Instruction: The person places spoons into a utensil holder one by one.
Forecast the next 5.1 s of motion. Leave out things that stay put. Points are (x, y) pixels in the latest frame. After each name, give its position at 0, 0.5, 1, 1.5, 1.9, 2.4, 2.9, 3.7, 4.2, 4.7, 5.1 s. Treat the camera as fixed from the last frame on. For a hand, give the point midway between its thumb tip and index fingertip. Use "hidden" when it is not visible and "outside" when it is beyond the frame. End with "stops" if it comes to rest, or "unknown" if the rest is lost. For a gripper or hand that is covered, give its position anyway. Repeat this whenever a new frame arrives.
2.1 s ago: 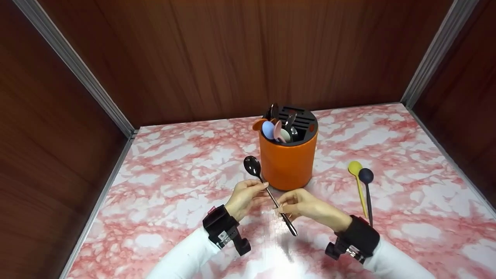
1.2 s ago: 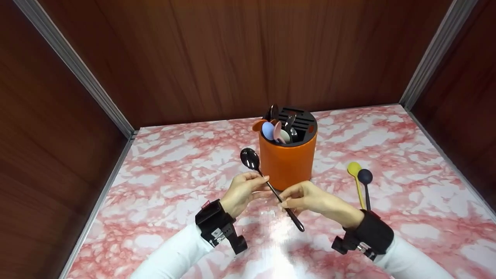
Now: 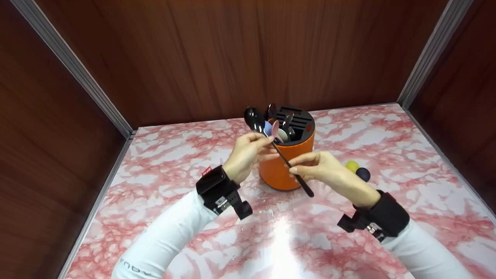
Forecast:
glossy black metal spoon: (278, 151) (277, 130) (269, 112) (267, 104) (271, 109) (277, 119) (284, 122) stops
left hand: (276, 137) (275, 117) (268, 101) (267, 96) (272, 102) (278, 110) (284, 117) (277, 121) (270, 134) (270, 150) (274, 167)
right hand: (292, 165) (298, 154) (302, 169) (304, 173) (303, 176) (304, 179) (305, 182) (307, 183) (309, 183) (314, 184) (319, 185)

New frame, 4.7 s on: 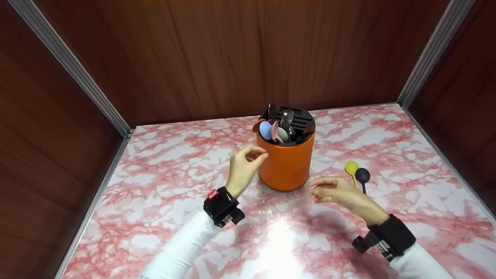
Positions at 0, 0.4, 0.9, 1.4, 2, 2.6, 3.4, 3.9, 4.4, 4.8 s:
yellow plastic spoon: (356, 184) (356, 184) (356, 184) (356, 184) (356, 184) (356, 184) (347, 184) (352, 189) (347, 194) (344, 199)
left hand: (270, 151) (274, 168) (284, 186) (288, 198) (289, 206) (289, 209) (289, 211) (291, 210) (294, 210) (296, 210)
right hand: (314, 186) (319, 186) (328, 185) (338, 183) (351, 175) (360, 177) (355, 180) (357, 182) unknown

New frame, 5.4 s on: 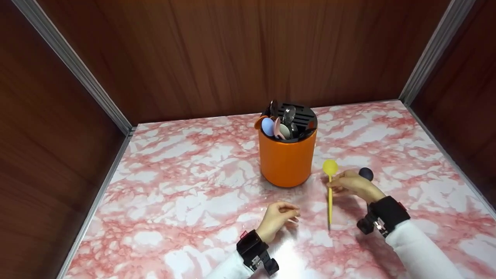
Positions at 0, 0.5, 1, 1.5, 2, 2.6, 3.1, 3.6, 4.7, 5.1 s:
yellow plastic spoon: (330, 192) (320, 193) (312, 194) (310, 194) (311, 194) (312, 187) (314, 178) (318, 169) (321, 146) (323, 134)
left hand: (303, 207) (306, 209) (308, 210) (310, 215) (311, 214) (312, 208) (314, 202) (316, 194) (313, 173) (309, 171)
right hand: (329, 184) (321, 185) (314, 186) (312, 186) (314, 185) (316, 178) (317, 170) (322, 159) (325, 136) (328, 126)

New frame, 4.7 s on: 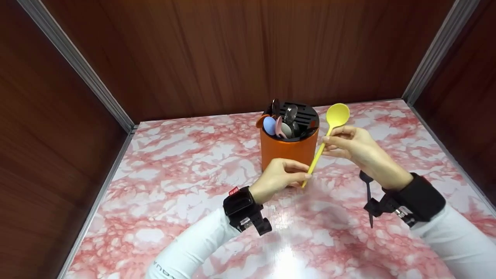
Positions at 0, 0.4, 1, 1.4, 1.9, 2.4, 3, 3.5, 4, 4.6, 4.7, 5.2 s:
yellow plastic spoon: (322, 145) (326, 133) (333, 112) (339, 98) (345, 92) (341, 96) (332, 102) (324, 110) stops
left hand: (315, 172) (310, 170) (302, 176) (297, 181) (298, 193) (296, 200) (293, 206) (293, 209) stops
right hand: (327, 135) (330, 125) (336, 105) (343, 92) (349, 88) (344, 92) (335, 98) (327, 108) (331, 123) (343, 135) (345, 137) (352, 147)

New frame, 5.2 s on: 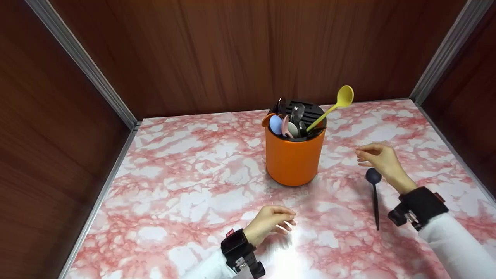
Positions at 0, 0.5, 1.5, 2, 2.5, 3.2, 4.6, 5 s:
dark navy plastic spoon: (375, 198) (375, 198) (375, 198) (376, 198) (366, 198) (343, 197) (329, 196) (332, 184)
left hand: (299, 213) (299, 214) (299, 216) (299, 218) (302, 218) (311, 215) (330, 218) (332, 207)
right hand: (359, 147) (367, 162) (378, 188) (377, 190) (365, 188) (344, 186) (330, 185) (332, 172)

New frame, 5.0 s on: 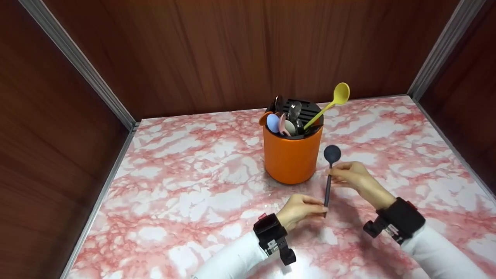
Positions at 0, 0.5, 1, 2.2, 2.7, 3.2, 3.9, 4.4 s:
dark navy plastic spoon: (329, 181) (333, 166) (335, 155) (336, 138) (337, 127) (340, 111) (338, 76) (326, 74)
left hand: (330, 205) (335, 191) (334, 183) (335, 169) (331, 163) (323, 167) (313, 174) (310, 176)
right hand: (330, 169) (335, 154) (339, 143) (340, 126) (341, 116) (344, 101) (344, 66) (332, 65)

